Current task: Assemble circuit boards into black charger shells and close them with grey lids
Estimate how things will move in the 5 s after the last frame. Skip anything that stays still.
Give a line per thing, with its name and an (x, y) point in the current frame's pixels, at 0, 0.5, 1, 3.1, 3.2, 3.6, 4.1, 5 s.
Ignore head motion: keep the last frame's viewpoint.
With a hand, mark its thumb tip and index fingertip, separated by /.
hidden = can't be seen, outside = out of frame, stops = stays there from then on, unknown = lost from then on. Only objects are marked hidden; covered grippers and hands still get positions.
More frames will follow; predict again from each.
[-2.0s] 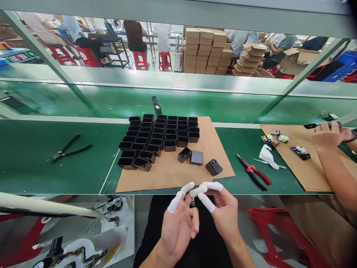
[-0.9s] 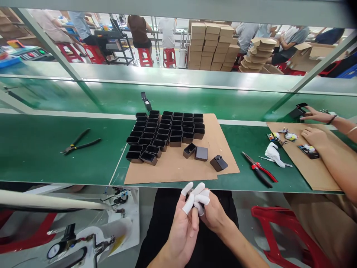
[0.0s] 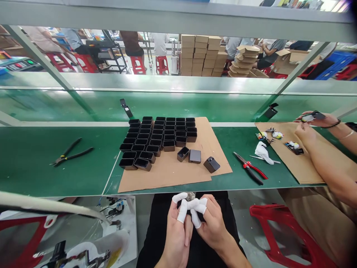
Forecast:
black charger shell: (182, 154) (182, 154) (182, 154) (182, 154) (182, 154) (182, 154) (193, 166) (191, 205)
white-coated circuit board with plug lid: (263, 138) (263, 138) (263, 138) hidden hidden (238, 136) (233, 135) (225, 213)
dark grey charger with loose plug lid: (211, 165) (211, 165) (211, 165) hidden hidden (169, 171) (166, 175) (166, 175)
left hand: (187, 200)/(188, 198) (188, 201)/(188, 196) (196, 201)/(191, 189) unknown
right hand: (196, 208)/(187, 208) (197, 198)/(195, 207) (196, 198)/(200, 208) (259, 126)/(264, 124) (254, 127)/(260, 125) (233, 137)/(235, 132) (233, 135)/(232, 137) (228, 242)/(220, 189)

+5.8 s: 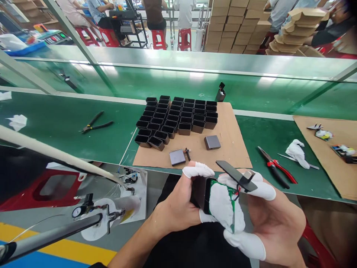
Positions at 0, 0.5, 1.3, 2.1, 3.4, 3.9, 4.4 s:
black charger shell: (201, 194) (202, 194) (201, 193) (201, 189) (212, 176) (208, 183) (205, 190)
white-coated circuit board with plug lid: (226, 201) (225, 200) (222, 198) (215, 169) (228, 163) (222, 180) (237, 184)
left hand: (231, 230)/(210, 175) (233, 230)/(213, 177) (231, 227)/(214, 179) (189, 176)/(201, 174) (213, 172)/(210, 163) (210, 190)/(214, 176) (216, 190)/(222, 183)
right hand: (224, 232)/(243, 188) (220, 223)/(237, 191) (217, 220)/(231, 189) (214, 205)/(225, 184) (227, 181)/(228, 165) (222, 180)/(226, 175) (239, 181)/(248, 174)

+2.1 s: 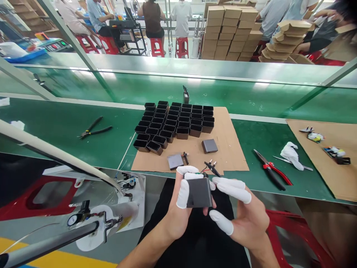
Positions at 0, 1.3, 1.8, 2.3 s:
black charger shell: (199, 193) (213, 179) (209, 186) (206, 193)
white-coated circuit board with plug lid: (211, 173) (223, 166) (218, 183) (231, 186)
left hand: (186, 179)/(198, 177) (208, 175)/(206, 167) (207, 193)/(209, 179) (212, 193)/(217, 186)
right hand: (211, 208)/(220, 186) (222, 184)/(223, 168) (218, 183)/(221, 178) (233, 183)/(241, 176)

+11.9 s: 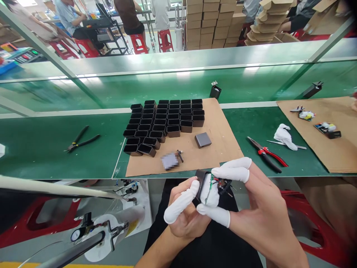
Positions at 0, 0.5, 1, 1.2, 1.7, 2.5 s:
black charger shell: hidden (205, 187) (208, 196) (210, 199) (206, 203) (208, 194)
white-coated circuit board with plug lid: (213, 190) (210, 186) (213, 192) (214, 200) (213, 205) hidden
right hand: (204, 197)/(213, 178) (200, 199)/(209, 171) (230, 208)/(233, 195) (232, 218)/(235, 197) (218, 210)/(222, 206) unknown

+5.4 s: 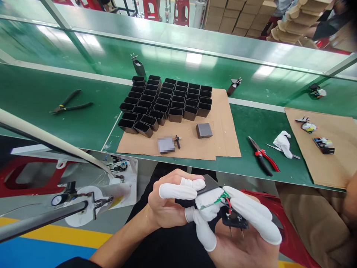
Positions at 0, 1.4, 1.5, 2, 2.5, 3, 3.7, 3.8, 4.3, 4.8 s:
black charger shell: (204, 189) (206, 175) (207, 173) (206, 168) (206, 167) (209, 182) (200, 181) (200, 182) (198, 176) (202, 164)
white-coated circuit board with plug lid: (216, 204) (216, 161) (211, 157) (212, 156) (210, 154) (217, 180) (214, 180) (214, 181) (207, 174) (210, 164)
left hand: (215, 218)/(199, 195) (205, 194)/(197, 163) (206, 188)/(194, 166) (209, 174)/(196, 159) (209, 172)/(196, 163) (211, 197)/(209, 173) (198, 186)/(210, 175) (196, 184)/(211, 177) (187, 178)/(206, 172) (187, 165)/(203, 167)
right hand: (201, 204)/(229, 195) (208, 200)/(217, 168) (214, 190)/(216, 170) (211, 176)/(213, 166) (215, 167)/(211, 164) (218, 188)/(223, 175) (208, 191)/(218, 168) (209, 192)/(216, 172) (224, 174)/(215, 184) (228, 164)/(220, 172)

